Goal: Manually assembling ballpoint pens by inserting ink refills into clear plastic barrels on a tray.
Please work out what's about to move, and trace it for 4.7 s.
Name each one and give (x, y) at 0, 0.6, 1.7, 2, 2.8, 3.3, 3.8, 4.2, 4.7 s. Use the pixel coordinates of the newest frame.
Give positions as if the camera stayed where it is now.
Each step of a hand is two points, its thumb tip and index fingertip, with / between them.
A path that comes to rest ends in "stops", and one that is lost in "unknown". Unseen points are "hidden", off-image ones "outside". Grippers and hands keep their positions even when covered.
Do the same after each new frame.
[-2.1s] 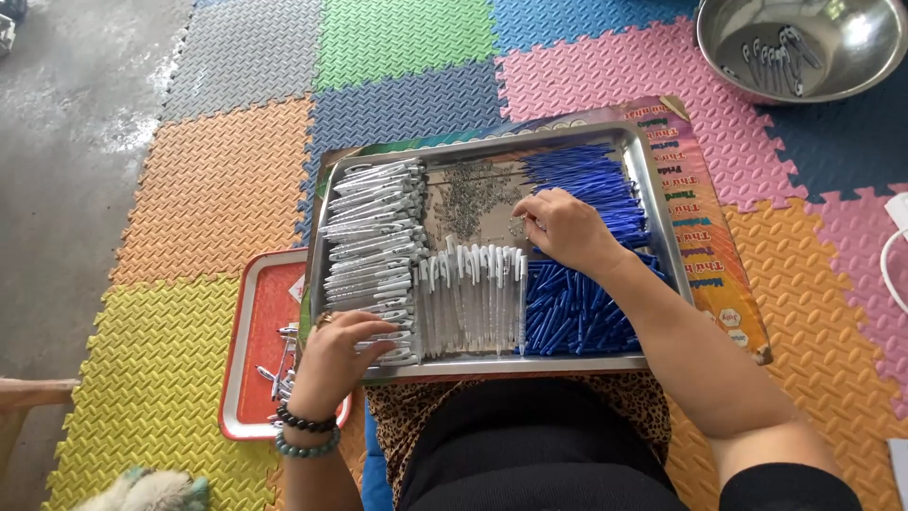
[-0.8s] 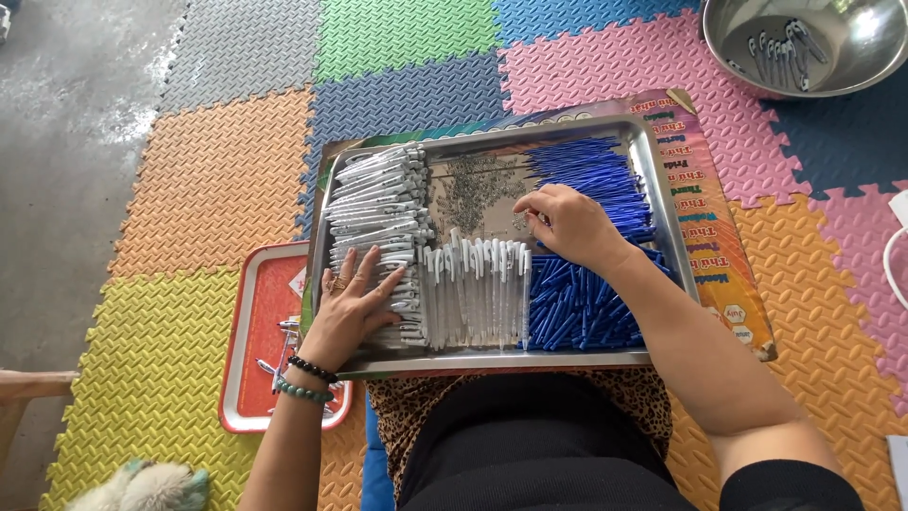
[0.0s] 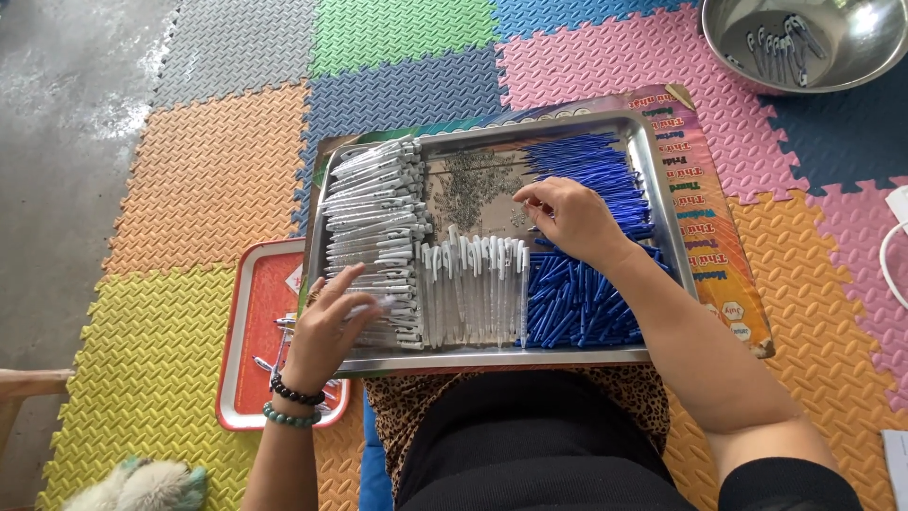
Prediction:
clear pen barrel with white clip: (357, 311) (491, 267) (497, 258) (496, 258) (481, 253) (487, 257) (492, 265) (489, 261) (472, 240)
thin blue ink refill: hidden hidden hidden hidden hidden (537, 184) (529, 205) (489, 267) (474, 246)
small metal spring: (516, 202) (518, 181) (506, 199) (505, 199) hidden hidden hidden hidden hidden
left hand: (377, 309)/(375, 299) (489, 237)/(496, 221) (503, 285)/(498, 237) (504, 284)/(500, 237) (479, 251)/(486, 234) (483, 259)/(486, 235) (492, 271)/(498, 251) (490, 265)/(492, 239) (472, 249)/(466, 217)
right hand: (527, 208)/(514, 195) (521, 191)/(526, 178) (512, 200)/(513, 189) (513, 199)/(515, 188) (572, 190)/(572, 189) (541, 179)/(540, 173) (531, 191)/(530, 180) (527, 190)/(525, 184) (517, 229)/(522, 223)

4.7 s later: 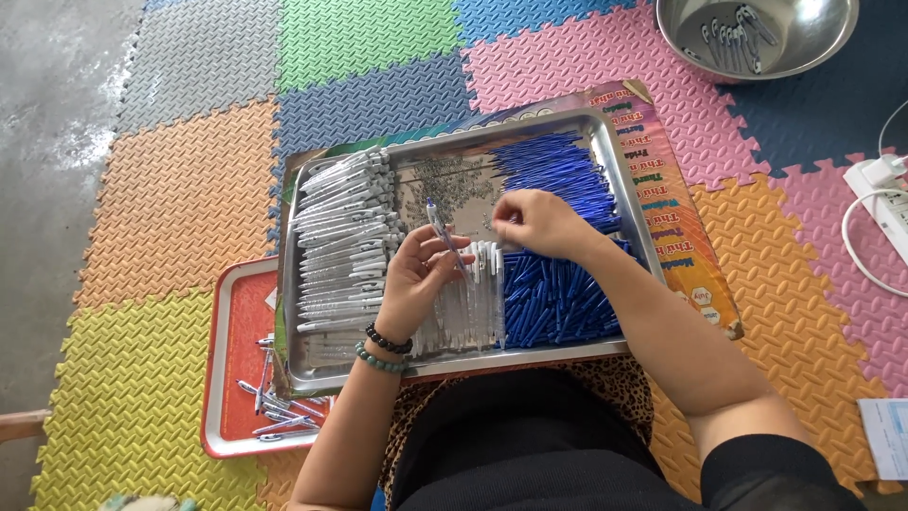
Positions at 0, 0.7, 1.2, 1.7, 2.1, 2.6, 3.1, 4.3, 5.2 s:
clear pen barrel with white clip: (450, 246) (453, 255) (471, 273) (477, 278) (477, 276) (476, 271) (476, 271) (218, 378) hidden
thin blue ink refill: (453, 251) (456, 260) (473, 280) (477, 285) (477, 283) (476, 278) (476, 278) (227, 380) hidden
blue pen plunger: hidden (487, 195) (493, 202) (488, 212) (485, 218) (481, 228) (480, 234) (182, 370) hidden
left hand: (450, 255)/(443, 224) (456, 263)/(423, 205) (474, 285)/(466, 229) (479, 288)/(474, 234) (477, 285)/(477, 237) (473, 280)/(472, 233) (473, 280)/(472, 236) (212, 372)/(190, 368) (352, 335)/(348, 316)
right hand: (494, 232)/(499, 225) (497, 193)/(495, 186) (495, 192)/(493, 176) (490, 204)/(490, 188) (489, 202)/(483, 195) (485, 212)/(480, 213) (482, 219)/(481, 221) (474, 231)/(482, 227) (489, 199)/(479, 191)

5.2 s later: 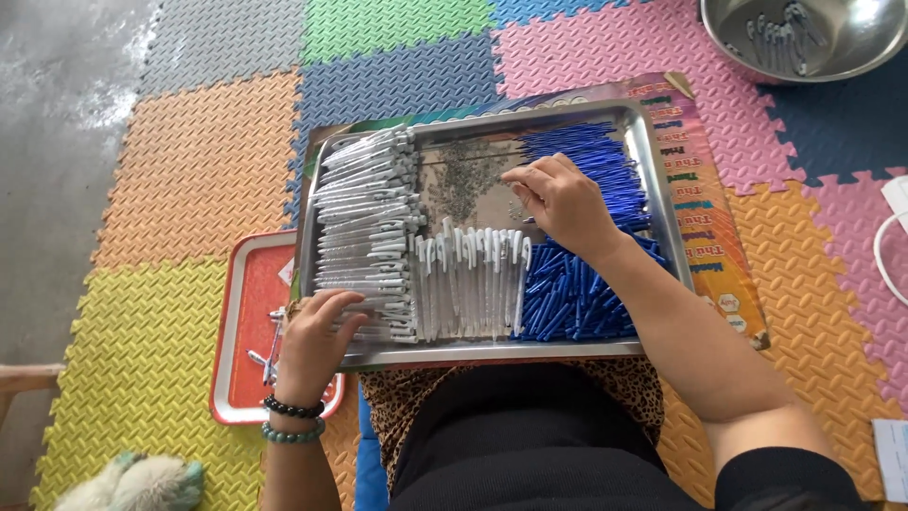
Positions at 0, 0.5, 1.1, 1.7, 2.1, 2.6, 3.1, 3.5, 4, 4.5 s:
clear pen barrel with white clip: hidden hidden (502, 195) (482, 225) (502, 252) (502, 257) (484, 242) (486, 249) (490, 256) (494, 266)
thin blue ink refill: hidden hidden hidden hidden hidden hidden hidden hidden (526, 197) (521, 216)
small metal spring: (504, 180) (522, 155) (556, 140) (503, 203) (503, 199) (504, 209) hidden hidden hidden hidden
left hand: (365, 317)/(362, 297) (355, 285)/(356, 264) (493, 215)/(492, 198) (475, 207)/(469, 189) (500, 234)/(498, 213) (502, 235)/(499, 215) (476, 215)/(476, 186) (483, 224)/(490, 200) (490, 233)/(502, 209) (497, 247)/(512, 224)
right hand: (513, 188)/(504, 178) (532, 167)/(524, 152) (562, 151)/(558, 137) (506, 216)/(507, 204) (505, 203)/(511, 190) (509, 209)/(505, 200) (575, 209)/(578, 207) (563, 189)/(569, 183) (513, 205)/(512, 201) (526, 203)/(520, 191)

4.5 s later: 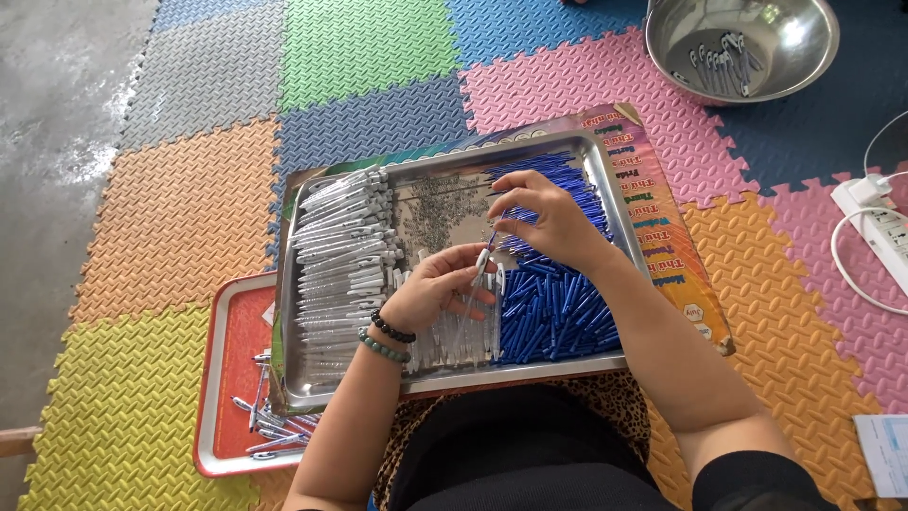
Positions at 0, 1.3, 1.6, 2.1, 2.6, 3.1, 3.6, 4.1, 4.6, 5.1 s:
clear pen barrel with white clip: (471, 288) (465, 269) (463, 267) (474, 282) (474, 285) (473, 278) (471, 280) (471, 278) (447, 258) (441, 258)
thin blue ink refill: (492, 238) (467, 274) (464, 273) (474, 289) (473, 292) (471, 287) (471, 287) (471, 285) (448, 263) (444, 266)
blue pen plunger: hidden hidden hidden (493, 217) (489, 230) (484, 230) (477, 244) (475, 244) (437, 225) (427, 220)
left hand: (472, 269)/(486, 247) (449, 247)/(452, 212) (450, 244)/(454, 211) (471, 260)/(477, 233) (473, 264)/(480, 248) (470, 260)/(476, 245) (468, 258)/(477, 244) (466, 257)/(475, 246) (431, 238)/(432, 206) (421, 236)/(421, 201)
right hand: (496, 226)/(489, 215) (534, 272)/(542, 265) (519, 270)/(519, 261) (499, 215)/(496, 191) (491, 214)/(491, 201) (486, 217)/(481, 214) (481, 232)/(477, 232) (482, 229)/(478, 234) (478, 244)/(484, 231) (480, 235)/(480, 233)

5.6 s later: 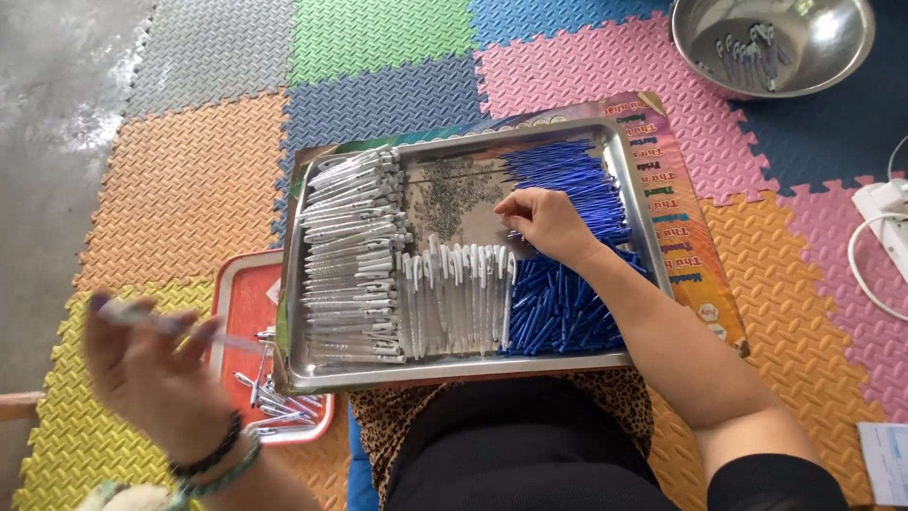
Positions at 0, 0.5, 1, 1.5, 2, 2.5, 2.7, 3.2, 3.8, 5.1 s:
clear pen barrel with white clip: (182, 328) (259, 397) hidden hidden hidden hidden hidden hidden hidden hidden
clear pen barrel with white clip: hidden hidden hidden hidden hidden (381, 261) (467, 209) (489, 238) (489, 246) (486, 268)
thin blue ink refill: (196, 332) (265, 401) hidden hidden hidden hidden hidden hidden hidden hidden
blue pen plunger: (111, 308) (231, 378) hidden hidden hidden hidden hidden hidden hidden hidden
small metal spring: (497, 213) (501, 216) (495, 217) (508, 197) (513, 198) (516, 194) (529, 179) (514, 189) (507, 200) hidden
left hand: (145, 322)/(88, 292) (241, 379)/(228, 374) (215, 344)/(191, 332) (341, 327)/(346, 306) (343, 336)/(342, 316) (374, 276)/(375, 255) (459, 221)/(465, 201) (490, 251)/(491, 216) (491, 257)/(494, 224) (486, 268)/(491, 218)
right hand: (506, 224)/(497, 212) (506, 228)/(504, 216) (499, 219)/(507, 218) (515, 207)/(512, 194) (518, 205)/(517, 199) (519, 198)/(516, 195) (529, 181)/(528, 180) (523, 189)/(519, 183) (514, 202)/(501, 197) (524, 201)/(521, 199)

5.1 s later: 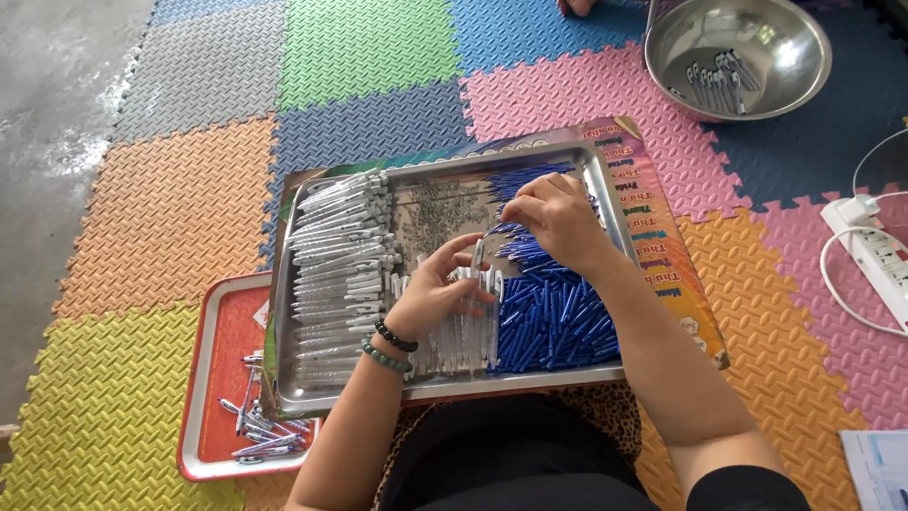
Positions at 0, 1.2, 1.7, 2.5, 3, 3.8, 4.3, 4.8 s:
thin blue ink refill: (511, 219) (476, 295) (477, 292) (477, 294) (477, 292) (476, 291) (471, 289) (477, 278)
blue pen plunger: hidden hidden (522, 204) (495, 234) (493, 235) (494, 235) (493, 235) (501, 218)
left hand: (473, 281)/(477, 233) (480, 275)/(481, 236) (480, 272)/(481, 236) (486, 280)/(488, 251) stops
right hand: (508, 216)/(505, 214) (529, 271)/(541, 266) (513, 224)/(507, 199) (494, 225)/(498, 212) (497, 219)/(496, 217) (499, 220)/(500, 218) (499, 218)/(498, 216) (509, 206)/(500, 195)

